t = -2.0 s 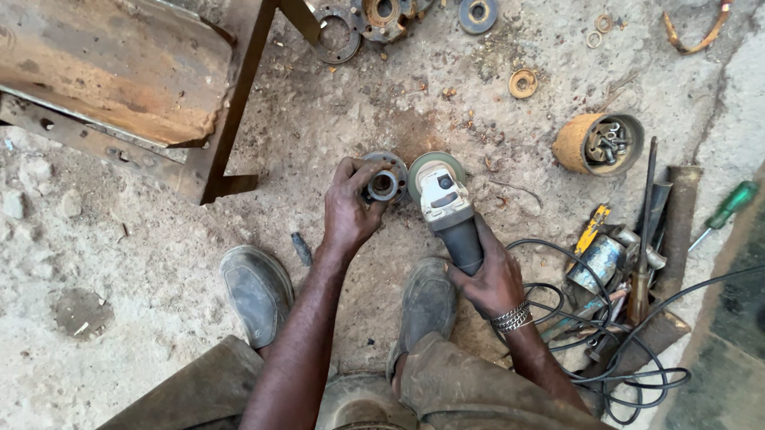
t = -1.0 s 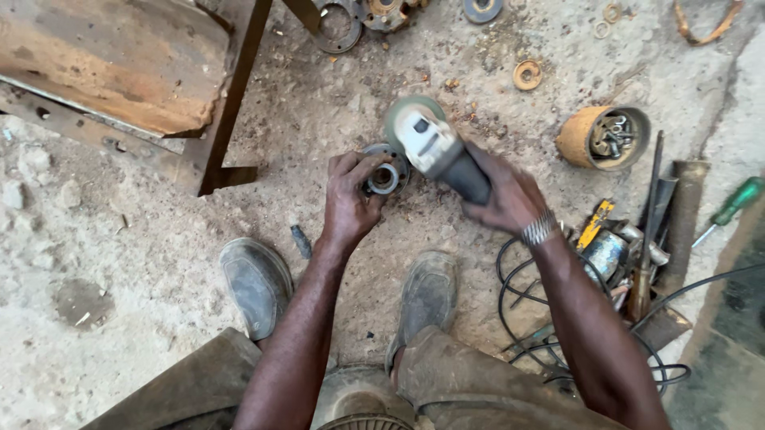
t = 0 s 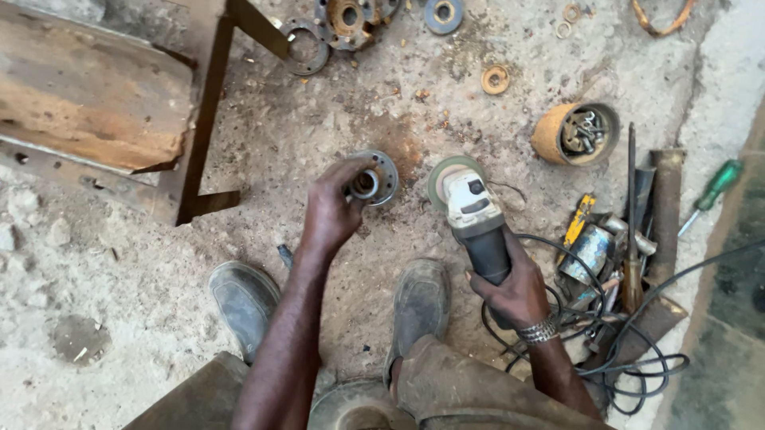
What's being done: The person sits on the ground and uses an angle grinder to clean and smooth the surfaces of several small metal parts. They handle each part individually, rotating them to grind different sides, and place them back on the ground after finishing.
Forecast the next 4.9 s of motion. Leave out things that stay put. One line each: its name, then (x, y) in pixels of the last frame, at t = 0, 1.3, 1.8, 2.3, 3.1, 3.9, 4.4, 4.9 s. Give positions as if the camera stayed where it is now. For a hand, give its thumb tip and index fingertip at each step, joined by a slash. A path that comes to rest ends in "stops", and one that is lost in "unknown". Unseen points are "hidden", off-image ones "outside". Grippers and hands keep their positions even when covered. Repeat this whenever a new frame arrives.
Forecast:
white and black angle grinder: (478, 226) (437, 200) (396, 147) (452, 233) (445, 231) (437, 214) (395, 164) (448, 202)
round flanged metal hub with studs: (369, 180) (363, 179) (362, 178) (366, 181) (367, 194) (363, 196) (361, 196) (359, 191)
left hand: (366, 189)/(368, 166) (357, 193)/(357, 162) (353, 196)/(356, 160) (378, 192)/(352, 169) (365, 214)/(365, 182) (357, 210)/(365, 185) stops
right hand: (470, 277)/(500, 221) (438, 248)/(462, 183) (422, 199)/(422, 126) (456, 279)/(475, 215) (443, 279)/(474, 221) (441, 261)/(465, 198) (430, 207)/(416, 139) (473, 245)/(466, 177)

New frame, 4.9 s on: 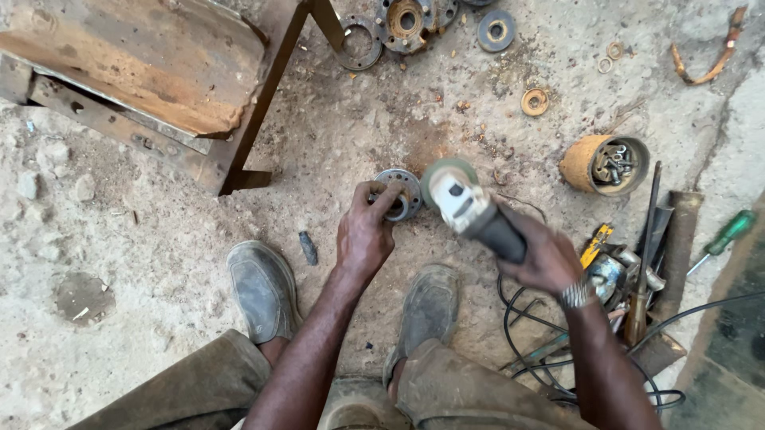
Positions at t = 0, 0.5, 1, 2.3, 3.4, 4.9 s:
white and black angle grinder: (477, 220) (497, 253) (474, 235) (517, 217) (541, 268) (503, 220)
round flanged metal hub with studs: (393, 197) (403, 197) (405, 194) (390, 192) (430, 179) (432, 175)
left hand: (386, 218)/(398, 190) (402, 213)/(403, 181) (403, 207)/(403, 178) (404, 196)/(388, 175) (429, 189)/(403, 161) (432, 195)/(416, 144)
right hand: (496, 264)/(498, 197) (487, 298)/(517, 246) (470, 283)/(504, 228) (502, 260)/(538, 206) (513, 307)/(542, 270) (494, 276)/(529, 216)

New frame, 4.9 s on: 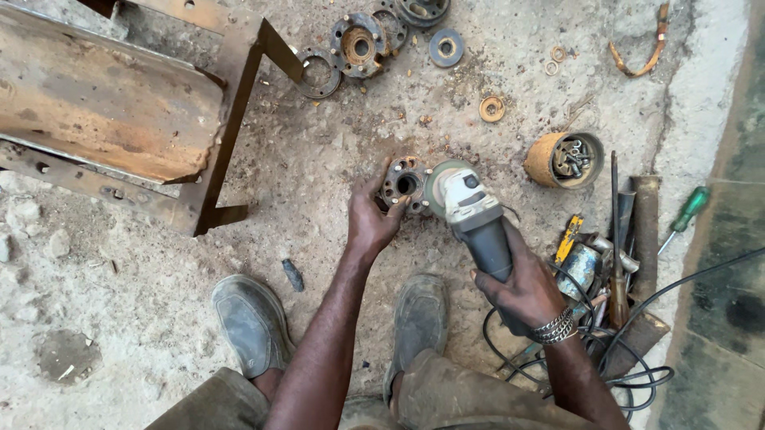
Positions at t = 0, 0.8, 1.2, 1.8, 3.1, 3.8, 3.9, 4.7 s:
white and black angle grinder: (478, 221) (480, 221) (477, 225) (500, 226) (484, 231) (485, 229) (485, 229) (478, 231)
left hand: (409, 204)/(386, 158) (409, 204)/(386, 158) (408, 203)/(386, 157) (395, 185)/(394, 154) (392, 159)/(407, 156) stops
right hand: (477, 277)/(503, 213) (476, 277)/(502, 215) (473, 279)/(502, 216) (486, 279)/(518, 225) (470, 278)/(505, 224) (469, 277)/(506, 223) (469, 277)/(504, 223) (464, 279)/(499, 222)

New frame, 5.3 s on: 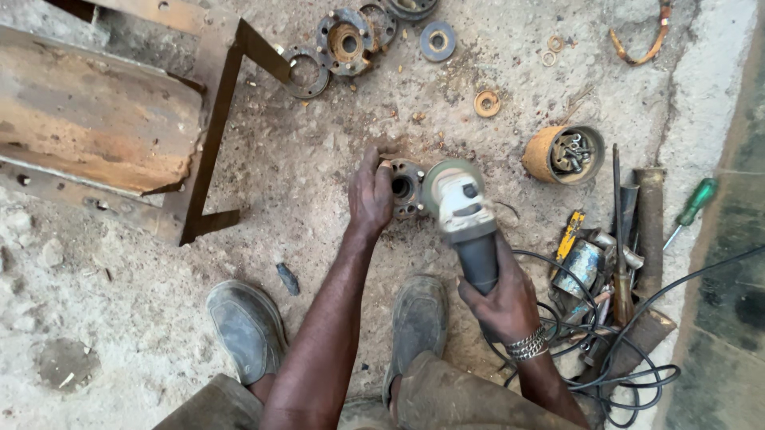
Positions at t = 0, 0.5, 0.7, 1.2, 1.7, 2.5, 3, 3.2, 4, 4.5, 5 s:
white and black angle grinder: (470, 232) (467, 233) (475, 230) (473, 232) (479, 234) (504, 231) (496, 223) (484, 218) (484, 223) (488, 220) (494, 215)
left hand: (381, 162)/(392, 147) (382, 160)/(392, 146) (381, 161)/(392, 147) (381, 162)/(391, 146) (379, 161)/(389, 147) (384, 174)/(386, 155) (410, 177)/(409, 160) (391, 170)/(407, 162) (390, 168)/(404, 172) (392, 170)/(398, 172) (397, 165)/(403, 164)
right hand: (460, 281)/(498, 223) (462, 281)/(497, 221) (463, 280)/(501, 221) (460, 280)/(498, 224) (468, 280)/(499, 225) (481, 282)/(509, 236) (478, 273)/(510, 221) (476, 269)/(508, 211) (488, 270)/(514, 201) stops

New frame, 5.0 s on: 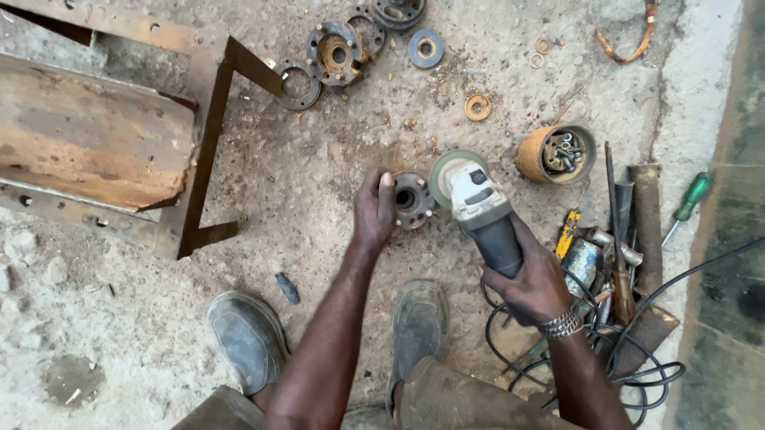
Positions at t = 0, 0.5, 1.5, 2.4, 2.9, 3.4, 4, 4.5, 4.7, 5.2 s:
white and black angle grinder: (485, 217) (501, 226) (470, 228) (478, 232) (480, 237) (474, 263) (480, 249) (490, 230) (484, 240) (480, 245)
left hand: (388, 172)/(394, 171) (380, 187)/(381, 170) (372, 166)/(393, 166) (384, 167)/(400, 169) stops
right hand: (483, 271)/(510, 207) (487, 278)/(512, 224) (466, 279)/(497, 215) (472, 283)/(501, 222) (469, 285)/(503, 227) (461, 311)/(485, 261) (466, 297)/(492, 249) (477, 279)/(509, 228) (468, 287)/(499, 237) (465, 291)/(495, 242)

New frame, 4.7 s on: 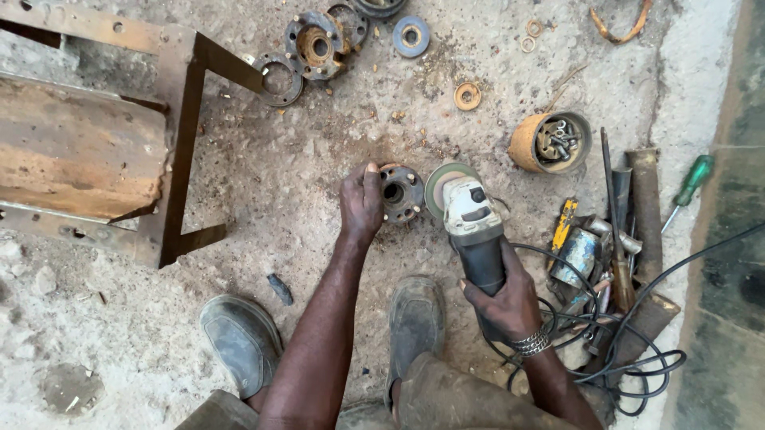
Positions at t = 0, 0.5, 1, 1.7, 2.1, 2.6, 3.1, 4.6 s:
white and black angle grinder: (477, 235) (473, 241) (473, 228) (471, 214) (468, 233) (463, 231) (488, 229) (459, 213)
left hand: (370, 164)/(384, 164) (369, 164)/(384, 163) (369, 164)/(384, 164) (368, 164)/(384, 164) (368, 163)/(384, 167) (371, 163)/(387, 165) (364, 154)/(372, 140) (383, 199)/(367, 158)
right hand: (462, 285)/(493, 232) (459, 289)/(489, 238) (461, 275)/(488, 224) (461, 262)/(490, 207) (459, 284)/(487, 225) (459, 281)/(490, 220) (472, 278)/(501, 225) (454, 262)/(483, 198)

